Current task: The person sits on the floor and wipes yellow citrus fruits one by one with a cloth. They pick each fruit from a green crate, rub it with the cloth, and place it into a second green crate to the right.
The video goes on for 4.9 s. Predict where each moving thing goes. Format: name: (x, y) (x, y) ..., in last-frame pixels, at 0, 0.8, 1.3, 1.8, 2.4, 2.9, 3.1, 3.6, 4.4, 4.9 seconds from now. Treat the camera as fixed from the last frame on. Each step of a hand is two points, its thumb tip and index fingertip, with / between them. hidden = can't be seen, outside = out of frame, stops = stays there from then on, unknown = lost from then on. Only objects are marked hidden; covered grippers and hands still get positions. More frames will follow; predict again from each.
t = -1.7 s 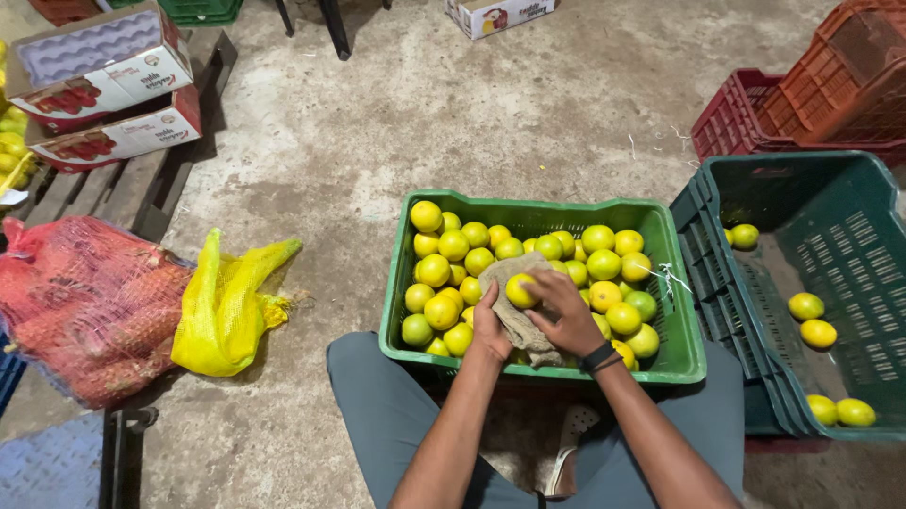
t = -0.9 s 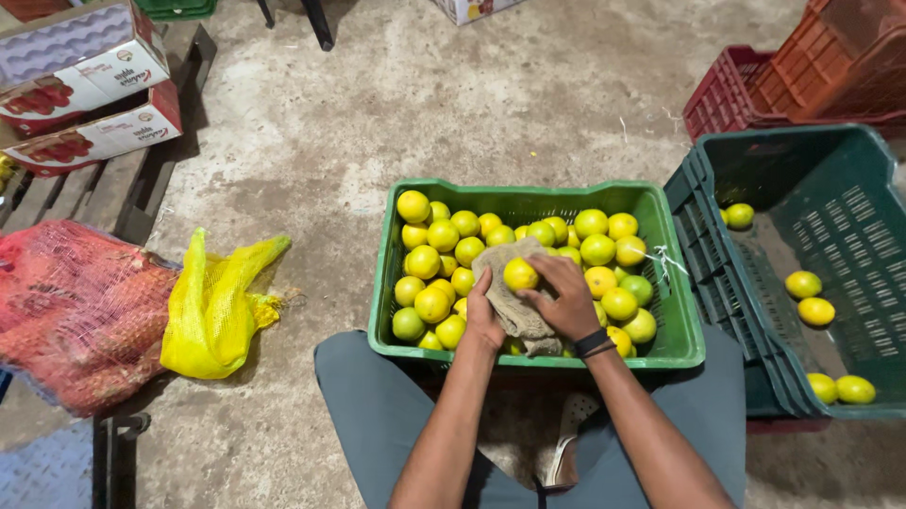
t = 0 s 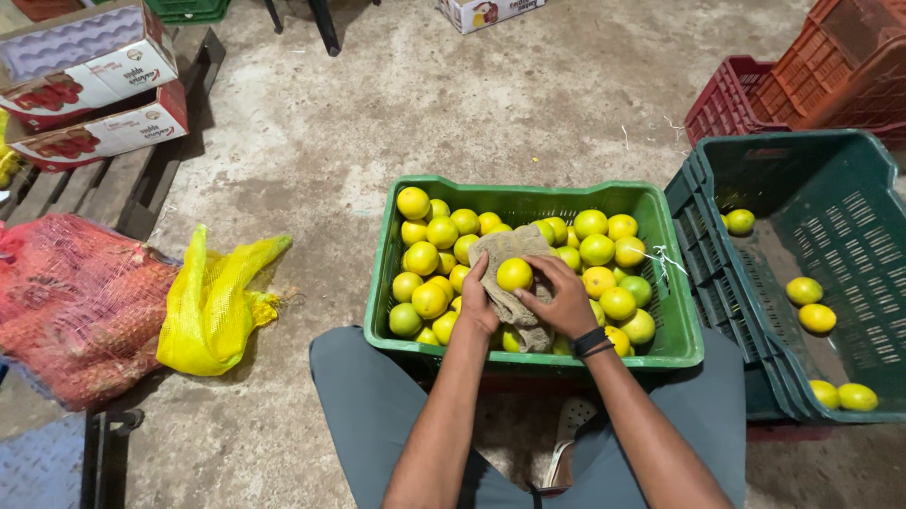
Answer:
yellow citrus fruit: (515, 276) (520, 284) (523, 279) (529, 268) (518, 279) (520, 287) (523, 280) (533, 274) (533, 277) (624, 241)
right hand: (516, 292)/(525, 257) (514, 299)/(518, 262) (512, 297)/(519, 260) (523, 289)/(534, 256) (520, 303)/(520, 267) (515, 303)/(520, 266) (519, 303)/(521, 267) (523, 295)/(532, 260) (523, 297)/(532, 260) (609, 255)/(646, 225)

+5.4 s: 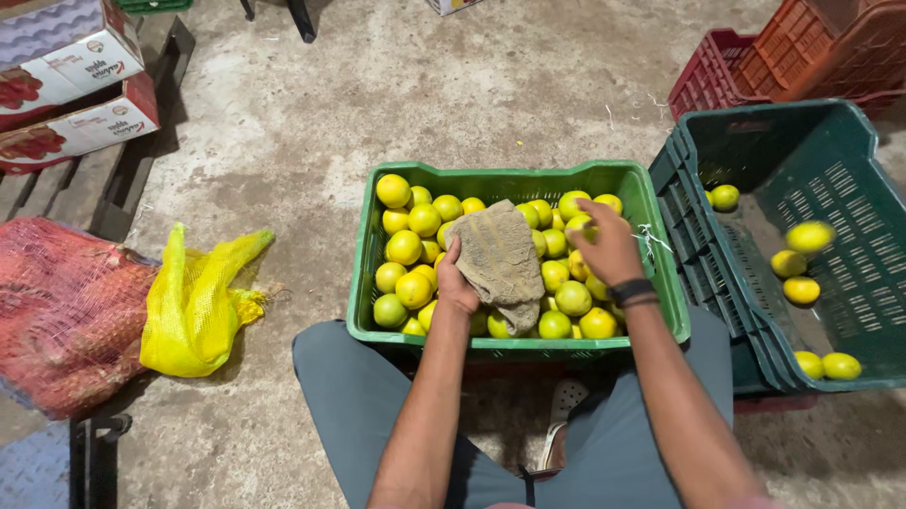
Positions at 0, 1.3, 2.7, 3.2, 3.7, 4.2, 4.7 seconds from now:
right hand: (573, 234)/(580, 206) (495, 256)/(494, 219) (504, 255)/(506, 236) (504, 265)/(507, 237) (498, 272)/(503, 235) (503, 262)/(510, 228) (499, 275)/(500, 233)

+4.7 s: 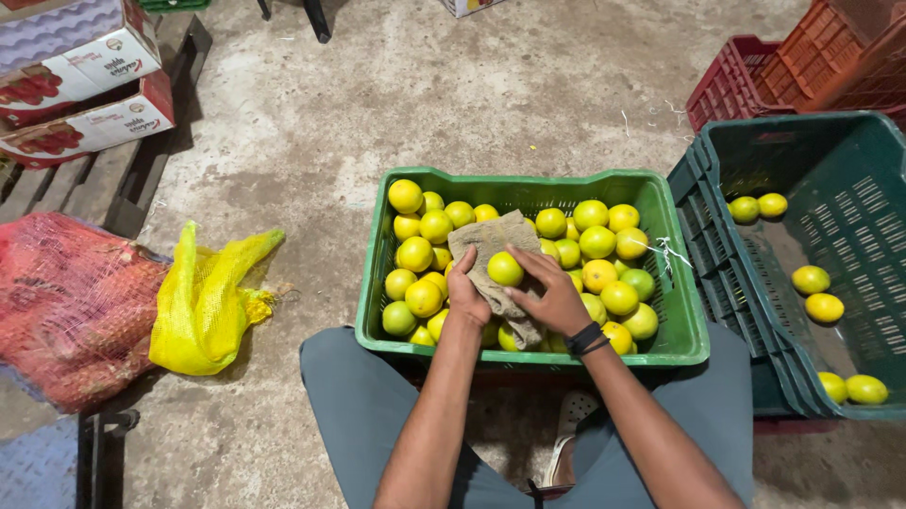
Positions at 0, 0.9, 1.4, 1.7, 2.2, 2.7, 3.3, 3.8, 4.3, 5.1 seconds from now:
beige wiping cloth: (498, 269) (507, 277) (516, 279) (509, 275) (513, 274) (513, 274) (513, 276) (510, 277) (520, 271) (484, 254)
yellow-green citrus fruit: (505, 269) (524, 257) (517, 256) (528, 244) (528, 241) (526, 253) (519, 266) (527, 256) (596, 220) (814, 283)
left hand: (472, 246)/(491, 234) (493, 250)/(512, 240) (481, 246)/(513, 241) (476, 246)/(510, 239) (481, 248)/(508, 240) (480, 249)/(506, 238) (480, 249)/(507, 239) (481, 250)/(505, 239) (482, 250)/(507, 242) (438, 252)/(458, 231)
right hand: (509, 292)/(511, 249) (519, 274)/(536, 234) (520, 280)/(527, 239) (524, 268)/(537, 225) (526, 262)/(531, 221) (521, 270)/(521, 233) (522, 279)/(518, 244) (522, 278)/(522, 237) (587, 247)/(600, 212) (541, 268)/(535, 236)

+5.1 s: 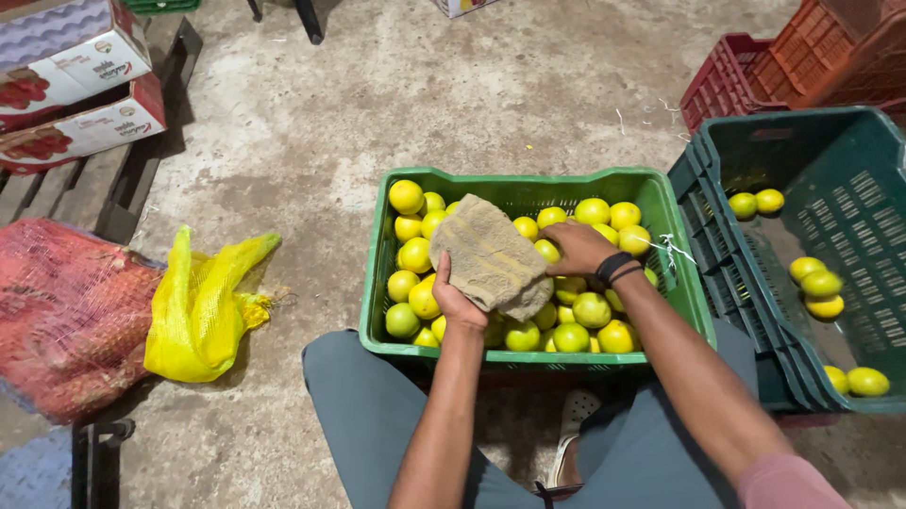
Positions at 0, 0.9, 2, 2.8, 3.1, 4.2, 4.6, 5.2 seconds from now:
beige wiping cloth: (490, 256) (501, 266) (503, 269) (511, 266) (502, 266) (525, 277) stops
yellow citrus fruit: hidden (512, 241) (514, 247) (536, 239) (537, 263) (534, 237) (532, 249) (529, 246)
left hand: (443, 254)/(462, 234) (464, 248)/(495, 231) (462, 247)/(493, 232) (465, 248)/(500, 234) (460, 250)/(493, 234) (483, 249)/(516, 238) stops
right hand: (546, 270)/(540, 238) (518, 266)/(522, 224) (527, 270)/(528, 230) (527, 255)/(538, 223) (530, 283)/(523, 243) (533, 265)/(527, 220) (530, 271)/(526, 231) (529, 270)/(525, 229)

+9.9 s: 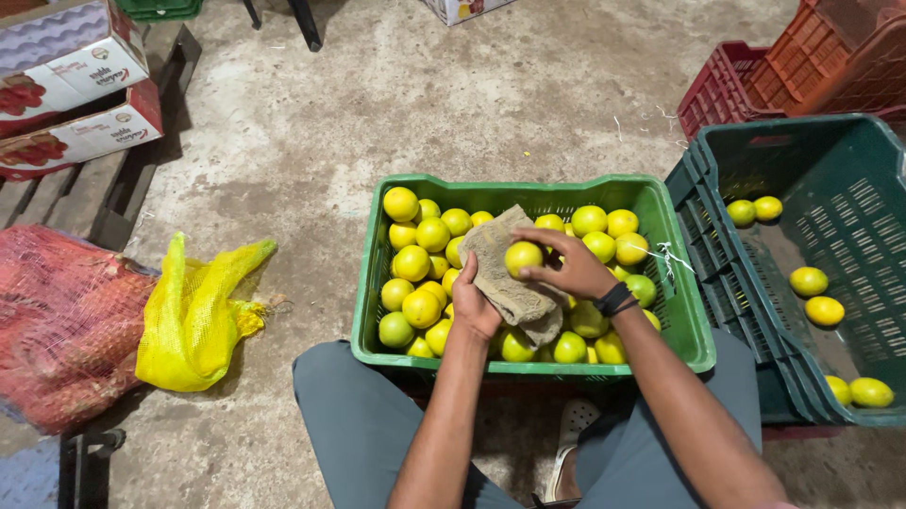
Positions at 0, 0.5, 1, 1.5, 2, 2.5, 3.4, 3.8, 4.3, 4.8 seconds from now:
beige wiping cloth: (512, 274) (513, 278) (512, 278) (514, 278) (515, 278) (517, 278) (521, 275) (516, 272) (486, 265) (495, 267)
yellow citrus fruit: (524, 259) (521, 264) (518, 268) (519, 265) (522, 266) (521, 254) (565, 225) (768, 279) stops
left hand: (470, 251)/(500, 239) (472, 253)/(501, 239) (471, 252)/(501, 238) (473, 252)/(504, 240) (475, 252)/(506, 240) (475, 252)/(507, 240) (477, 253)/(508, 241) (471, 251)/(503, 238) (436, 262)/(460, 239) (455, 255)/(483, 239)
right hand: (521, 281)/(514, 239) (520, 283)/(513, 238) (522, 288)/(517, 242) (521, 287)/(515, 244) (522, 283)/(514, 241) (520, 279)/(519, 234) (563, 247)/(565, 210) (686, 209)/(727, 183) (531, 276)/(518, 245) (554, 234)/(574, 200)

